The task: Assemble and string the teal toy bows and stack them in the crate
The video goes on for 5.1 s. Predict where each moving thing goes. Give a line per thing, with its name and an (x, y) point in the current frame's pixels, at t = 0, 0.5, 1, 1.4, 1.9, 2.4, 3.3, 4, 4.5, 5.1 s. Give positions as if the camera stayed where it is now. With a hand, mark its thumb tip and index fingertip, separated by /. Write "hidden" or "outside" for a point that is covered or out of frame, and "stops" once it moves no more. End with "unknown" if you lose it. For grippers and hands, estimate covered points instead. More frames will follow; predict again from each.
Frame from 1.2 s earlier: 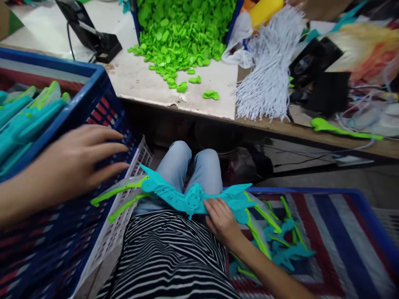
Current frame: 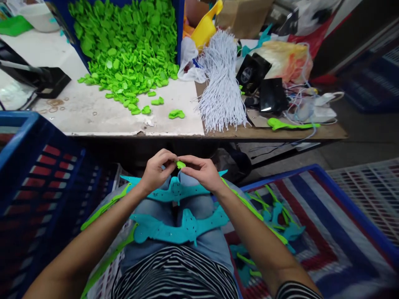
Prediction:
teal toy bow with green tips: (176, 191) (174, 192) (174, 193) (174, 188) (176, 189) (180, 185) (180, 185) (180, 185) (180, 183) (182, 183)
teal toy bow with green tips: (189, 227) (189, 227) (189, 227) (189, 227) (183, 232) (182, 232) (178, 229) (178, 225) (181, 227) (181, 227)
small green plastic cap: (181, 165) (175, 190) (174, 192) (174, 189) (176, 188) (180, 183) (180, 183) (180, 183) (181, 181) hidden
small green plastic cap: hidden hidden hidden hidden hidden (173, 115) (178, 226) (178, 227) (182, 226) (182, 226)
left hand: (175, 162)/(178, 163) (179, 174)/(174, 183) (180, 189)/(177, 184) (180, 187)/(179, 183) (173, 200)/(177, 178) (185, 223)/(185, 211) (183, 209)/(181, 216) (182, 221)/(182, 215) (176, 194)/(182, 178) (184, 181)/(182, 178)
right hand: (179, 168)/(174, 157) (172, 198)/(171, 185) (172, 196)/(173, 173) (171, 196)/(170, 174) (184, 252)/(176, 227) (171, 111)/(176, 109) (179, 235)/(176, 227) (175, 229)/(177, 210) (192, 152)/(188, 150) (186, 113)/(183, 114)

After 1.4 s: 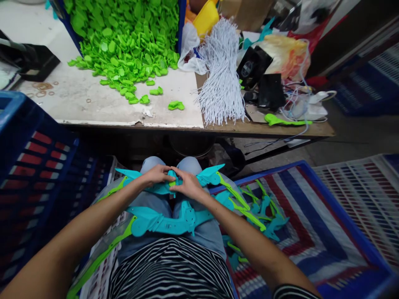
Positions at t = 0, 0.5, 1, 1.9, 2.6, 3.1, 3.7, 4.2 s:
teal toy bow with green tips: (173, 182) (175, 183) (178, 179) (178, 179) (178, 179) (178, 177) (181, 177) (182, 176)
teal toy bow with green tips: (187, 219) (181, 224) (180, 224) (177, 221) (176, 217) (179, 220) stops
small green plastic cap: (172, 183) (175, 182) (178, 177) (178, 177) (178, 177) (179, 175) hidden hidden
small green plastic cap: hidden hidden (173, 108) (177, 218) (176, 220) (180, 218) stops
small green plastic cap: hidden hidden hidden (179, 108) (179, 108) (179, 108) (186, 111) (188, 108)
left hand: (178, 181)/(177, 177) (171, 194)/(176, 172) (183, 216)/(183, 204) (182, 202)/(179, 208) (181, 214)/(179, 208) (175, 188)/(181, 172) (182, 175)/(180, 173) (184, 171)/(179, 175)
right hand: (169, 189)/(169, 168) (182, 242)/(175, 219) (171, 103)/(177, 102) (178, 226)/(175, 219) (174, 221)/(176, 203) (192, 146)/(188, 144) (187, 106)/(183, 108) (183, 107)/(186, 108)

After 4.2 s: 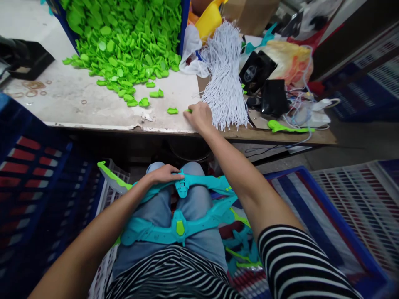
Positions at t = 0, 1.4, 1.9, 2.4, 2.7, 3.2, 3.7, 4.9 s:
teal toy bow with green tips: (179, 228) (179, 228) (178, 226) (180, 218) (180, 221) (180, 224) (178, 219) (168, 216)
small green plastic cap: (190, 110) hidden (179, 187) stops
small green plastic cap: (173, 110) (173, 110) (176, 124) (181, 141) (183, 150) (180, 224) (178, 220) (168, 213)
left hand: (185, 178)/(179, 182) (178, 186)/(182, 176) (174, 245)/(181, 221) (182, 223)/(174, 220) (185, 218)/(177, 220) (186, 215)/(176, 220) (185, 226)/(175, 218) (162, 226)/(176, 216)
right hand: (184, 110)/(187, 110) (184, 165)/(183, 160) (176, 108)/(173, 109) unknown

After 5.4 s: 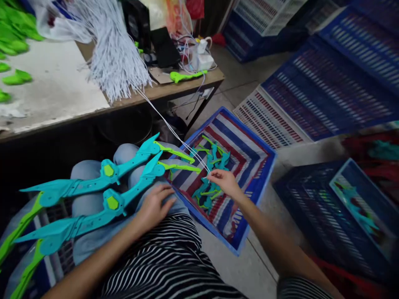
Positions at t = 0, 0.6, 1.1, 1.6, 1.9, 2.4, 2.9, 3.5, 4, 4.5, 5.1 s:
teal toy bow with green tips: (113, 206) (113, 206) (115, 204) (118, 203) (118, 206) (120, 210) (115, 224) stops
small green plastic cap: (113, 203) (113, 203) (114, 202) (116, 201) (116, 205) hidden hidden hidden (115, 220) stops
white string: (171, 131) (164, 135) (166, 139) (177, 194) (146, 223) (172, 207) hidden hidden hidden hidden hidden
white string: (175, 130) (167, 130) (168, 132) (170, 140) (197, 167) (198, 152) (189, 151) (188, 155) (125, 173) (123, 186) (85, 205)
left hand: (172, 197)/(176, 192) (191, 178)/(195, 177) (201, 172)/(200, 177) (147, 212)/(143, 221) unknown
right hand: (206, 176)/(208, 178) (199, 174)/(198, 176) (201, 169)/(202, 171) (203, 174)/(205, 176) (204, 179)/(207, 182) (207, 160)/(208, 162) (194, 160)/(194, 164) (190, 165)/(190, 163) (190, 164)/(193, 153) (107, 182)/(98, 172) (97, 181)/(93, 174)

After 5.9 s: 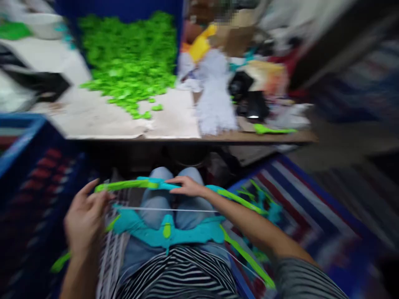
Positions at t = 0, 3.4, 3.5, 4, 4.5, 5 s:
teal toy bow with green tips: (175, 186) hidden hidden (190, 190) (188, 191) (187, 191)

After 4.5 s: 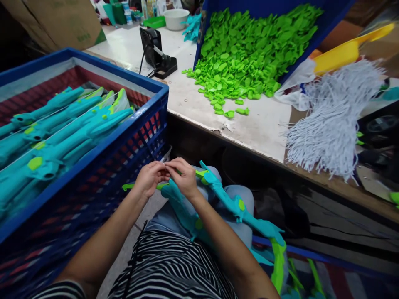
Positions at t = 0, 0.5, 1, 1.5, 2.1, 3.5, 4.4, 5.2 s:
teal toy bow with green tips: (239, 208) (237, 208) (241, 209) (227, 206) (252, 208) (324, 87) outside outside
small green plastic cap: (241, 204) (239, 206) (242, 207) (230, 203) hidden (328, 77) outside hidden
white string: hidden hidden (182, 204) (186, 218) (254, 263) (298, 215) (366, 40) outside
left hand: (168, 165)/(165, 167) (173, 173)/(166, 175) (173, 176)/(171, 179) (264, 204)/(262, 192) outside/(330, 274) (345, 82)/(329, 74) unknown
right hand: (168, 166)/(163, 167) (170, 169)/(168, 172) (173, 173)/(170, 175) (271, 251)/(288, 252) outside/(335, 281) (369, 218)/outside (252, 177)/(228, 172) (236, 132)/(265, 90)

